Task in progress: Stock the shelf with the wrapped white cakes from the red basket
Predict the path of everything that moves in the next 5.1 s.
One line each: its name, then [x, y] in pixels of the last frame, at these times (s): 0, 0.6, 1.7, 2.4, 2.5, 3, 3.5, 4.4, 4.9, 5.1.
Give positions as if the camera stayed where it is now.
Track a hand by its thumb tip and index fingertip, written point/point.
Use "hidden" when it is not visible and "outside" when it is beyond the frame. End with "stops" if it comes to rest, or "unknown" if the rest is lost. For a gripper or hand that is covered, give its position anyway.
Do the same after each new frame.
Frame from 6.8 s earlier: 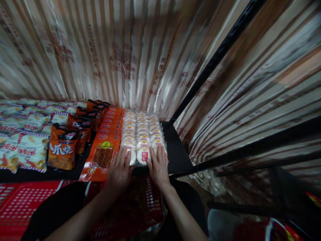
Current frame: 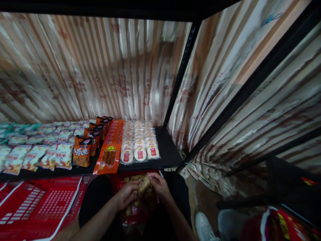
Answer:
small yellow wrapped cake: [144, 184] [158, 177] [170, 159] [168, 148] [167, 144] [168, 138] [165, 134] [158, 123] stops
right hand: [149, 178]/[148, 178] [162, 171]/[159, 161] [165, 157]/[163, 156] [170, 151]/[170, 150] [169, 150]/[169, 148] [166, 145]/[167, 144] [163, 139]/[165, 137] [159, 131]/[160, 129] unknown

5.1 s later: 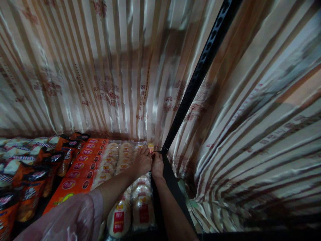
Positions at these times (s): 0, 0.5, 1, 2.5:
left hand: [151, 158]/[151, 155] [151, 158]/[151, 153] [152, 159]/[152, 154] [164, 237]/[169, 222]
right hand: [153, 157]/[151, 156] [152, 158]/[152, 152] [153, 159]/[153, 153] [166, 226]/[161, 209]

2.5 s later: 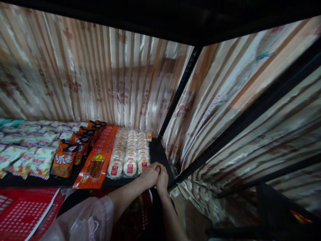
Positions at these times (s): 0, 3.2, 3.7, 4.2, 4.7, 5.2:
small yellow wrapped cake: hidden hidden hidden [118, 203] [119, 204] [123, 199]
left hand: [157, 172]/[160, 169] [122, 195]/[122, 193] unknown

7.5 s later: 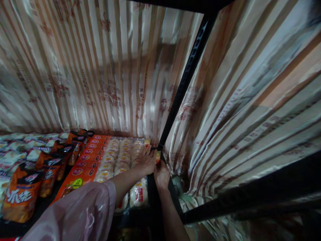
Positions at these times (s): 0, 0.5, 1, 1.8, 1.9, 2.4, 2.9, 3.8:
small yellow wrapped cake: [157, 157] [156, 148] [154, 145] stops
left hand: [155, 163]/[156, 151] [153, 157]/[153, 149] [151, 157]/[151, 150] [150, 155]/[150, 151] [150, 156]/[150, 151] [151, 156]/[151, 151] [154, 160]/[156, 157] [158, 209]/[161, 198]
right hand: [157, 164]/[159, 161] [156, 153]/[158, 151] [154, 151]/[155, 150] [152, 151]/[153, 144] [152, 151]/[155, 144] [153, 151]/[155, 146] [157, 158]/[154, 154] [159, 197]/[155, 189]

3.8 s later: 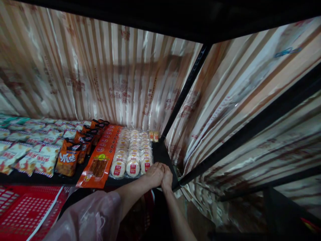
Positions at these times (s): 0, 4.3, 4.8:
left hand: [162, 173]/[164, 168] [121, 203]/[124, 196] [121, 200]/[123, 198]
right hand: [162, 169]/[159, 164] [126, 205]/[125, 202] [125, 209]/[124, 208]

